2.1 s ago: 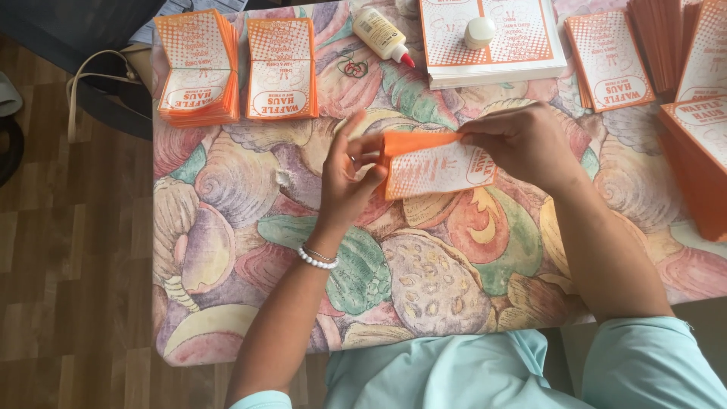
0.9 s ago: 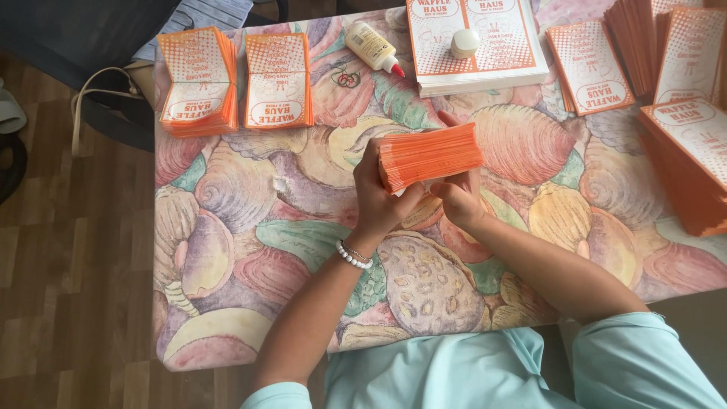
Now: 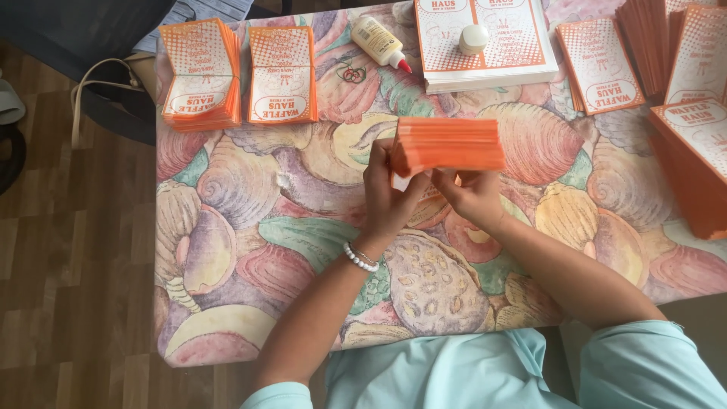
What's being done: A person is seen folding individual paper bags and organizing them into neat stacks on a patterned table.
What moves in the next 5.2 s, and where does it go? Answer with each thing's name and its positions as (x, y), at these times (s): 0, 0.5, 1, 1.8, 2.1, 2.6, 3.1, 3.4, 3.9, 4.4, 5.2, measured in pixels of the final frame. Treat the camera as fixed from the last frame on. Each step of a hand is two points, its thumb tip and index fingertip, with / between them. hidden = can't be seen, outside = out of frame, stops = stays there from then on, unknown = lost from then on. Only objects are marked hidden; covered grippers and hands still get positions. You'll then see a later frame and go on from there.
stack of orange and white paper bags: (445, 150) (444, 152) (438, 148) (437, 170) (438, 186) (434, 206) (495, 167) (507, 166) (462, 140) (400, 127) (393, 143)
rubber-banded bundle of paper bags: (282, 74) (282, 74) (282, 74) (282, 74) (282, 74) (282, 74) (282, 70) (313, 88) (393, 187) (380, 207) (380, 207)
left hand: (428, 167)/(408, 160) (435, 175)/(407, 169) (441, 180)/(402, 142) (438, 151)/(436, 128) (438, 154)/(437, 138) (429, 168)/(425, 122) (324, 92)/(246, 40) (343, 114)/(278, 44) (415, 201)/(383, 127) (359, 152)/(350, 135) (334, 163)/(345, 176)
right hand: (431, 172)/(436, 144) (439, 186)/(463, 112) (453, 161)/(453, 129) (463, 148)/(462, 113) (468, 149)/(457, 131) (438, 167)/(433, 159) (524, 115)/(509, 127) (541, 116)/(519, 124) (504, 114)/(490, 120) (446, 94)/(436, 99) (451, 122)/(438, 122)

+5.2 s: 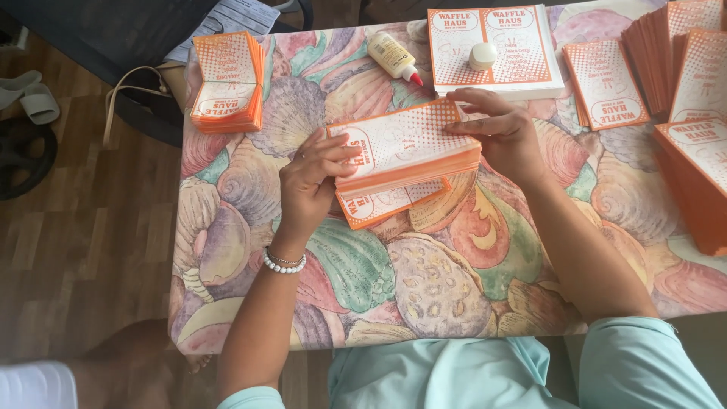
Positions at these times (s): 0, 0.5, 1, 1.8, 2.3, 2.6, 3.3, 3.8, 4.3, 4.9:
stack of orange and white paper bags: (403, 145) (421, 144) (372, 184) (355, 151) (364, 162) (366, 165) (343, 177) (350, 197) (352, 185) (354, 188)
rubber-banded bundle of paper bags: (392, 200) (392, 200) (392, 200) (392, 200) (392, 200) (392, 200) (392, 200) (410, 186) (406, 138) (415, 154)
left hand: (348, 162)/(357, 174) (345, 184)/(368, 179) (255, 127)/(338, 129) (318, 199)/(316, 163) (323, 164)/(324, 154) (327, 170)/(328, 164) (307, 184)/(304, 175) (316, 199)/(313, 184) (320, 185)/(316, 174) (326, 195)/(321, 188)
right hand: (459, 129)/(446, 127) (465, 116)/(457, 116) (323, 151)/(335, 150) (417, 97)/(410, 83) (393, 164)/(390, 141) (390, 159)/(386, 142) (412, 166)/(407, 158) (396, 152)/(397, 152) (393, 158)/(391, 148) (406, 206)/(405, 192)

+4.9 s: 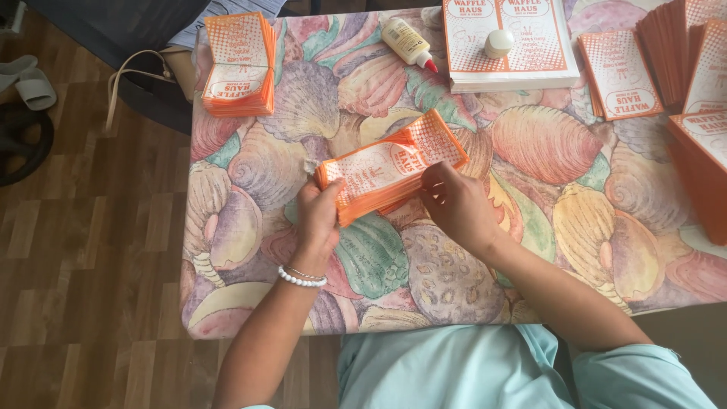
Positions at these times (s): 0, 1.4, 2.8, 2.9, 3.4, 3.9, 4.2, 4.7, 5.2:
stack of orange and white paper bags: (369, 176) (410, 157) (390, 157) (390, 158) (394, 158) (399, 168) (404, 163) (402, 170) (385, 141)
rubber-banded bundle of paper bags: (434, 142) (453, 130) (449, 124) (451, 123) (444, 173) (444, 173) (444, 173) (444, 173) hidden
left hand: (341, 183)/(334, 176) (374, 157)/(370, 150) (393, 203)/(397, 188) (386, 210)/(388, 200) (396, 212)/(388, 204) (380, 189)/(347, 138) (381, 192)/(386, 162) (384, 192)/(335, 139) (371, 155)/(357, 139)
right hand: (422, 194)/(423, 181) (451, 138)/(469, 104) (413, 191)/(405, 186) (420, 187)/(409, 187) (420, 190)/(410, 192) (386, 145)/(381, 141) (386, 137)/(384, 129) (401, 155)/(396, 136) (404, 144)/(399, 113)

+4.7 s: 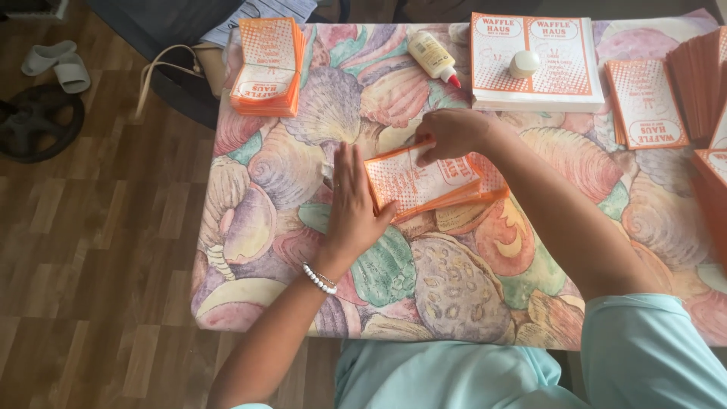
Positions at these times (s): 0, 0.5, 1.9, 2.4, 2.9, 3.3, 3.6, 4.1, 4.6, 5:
stack of orange and white paper bags: (420, 180) (407, 150) (443, 155) (429, 158) (438, 158) (437, 155) (439, 155) (433, 146) (434, 133) (424, 121)
left hand: (401, 200)/(358, 144) (392, 163)/(379, 146) (421, 169)/(407, 143) (410, 151)/(393, 138) (410, 180)/(396, 136) (404, 175)/(396, 139) (414, 177)/(405, 144) (428, 159)/(414, 148) (424, 166)/(413, 141) (415, 167)/(399, 128)
right hand: (420, 165)/(416, 145) (425, 154)/(424, 124) (465, 174)/(471, 141) (468, 179)/(464, 151) (451, 200)/(461, 150) (466, 190)/(466, 155) (503, 145)/(491, 140) (431, 165)/(437, 113) (438, 166)/(455, 116) (425, 174)/(446, 115)

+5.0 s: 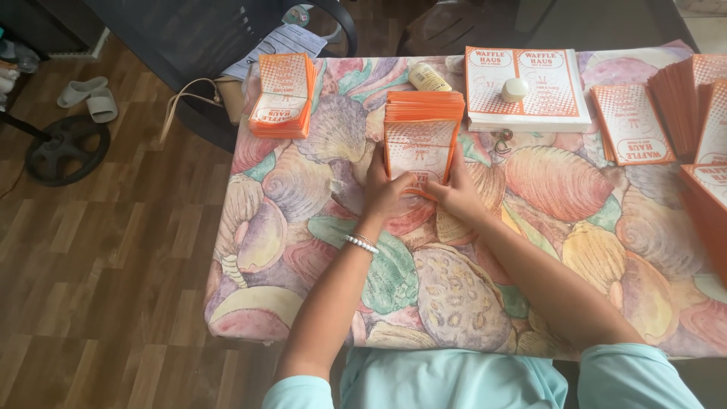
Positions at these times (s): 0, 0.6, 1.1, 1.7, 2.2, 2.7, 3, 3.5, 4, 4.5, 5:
stack of orange and white paper bags: (421, 139) (407, 142) (416, 144) (416, 141) (424, 141) (422, 139) (420, 140) (425, 142) (423, 138) (415, 135) (420, 141)
left hand: (414, 180)/(400, 145) (400, 165)/(394, 157) (403, 177)/(400, 168) (403, 176)/(400, 171) (399, 166)/(396, 155) (395, 175)/(397, 159) (400, 173)/(398, 152) (381, 143)/(389, 119) (409, 165)/(397, 146) (391, 159)/(389, 141) (401, 149)/(397, 140)
right hand: (424, 187)/(442, 134) (428, 200)/(426, 150) (418, 201)/(431, 132) (428, 187)/(435, 155) (424, 159)/(436, 134) (421, 176)/(441, 160) (416, 192)/(436, 141) (420, 178)/(430, 160) (425, 176)/(441, 164) (416, 181)/(437, 164) (433, 158)/(439, 144)

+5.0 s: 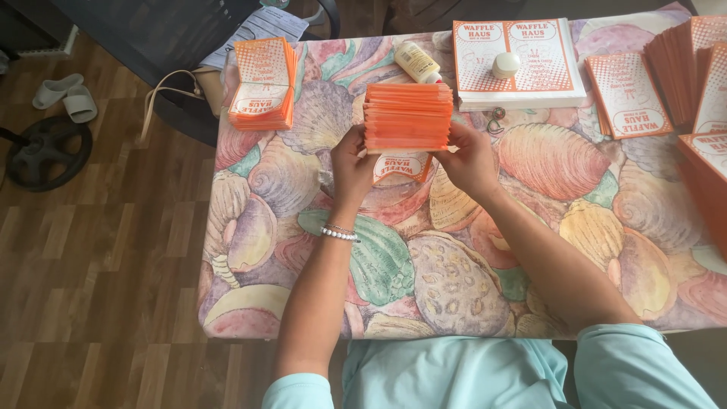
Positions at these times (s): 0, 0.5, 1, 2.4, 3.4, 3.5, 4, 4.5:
stack of orange and white paper bags: (407, 128) (404, 124) (391, 131) (327, 66) (328, 69) (328, 70) (332, 72) (346, 72)
left hand: (387, 138)/(383, 129) (381, 136)/(383, 128) (435, 159)/(366, 117) (363, 73)/(289, 26) (359, 96)/(302, 39) (355, 102)/(302, 41) (360, 91)/(315, 36) (431, 135)/(436, 93)
right hand: (421, 146)/(427, 131) (420, 152)/(424, 141) (427, 165)/(423, 160) (424, 163)/(418, 156) (421, 169)/(417, 159) (421, 170)/(417, 159) (494, 173)/(496, 139) outside

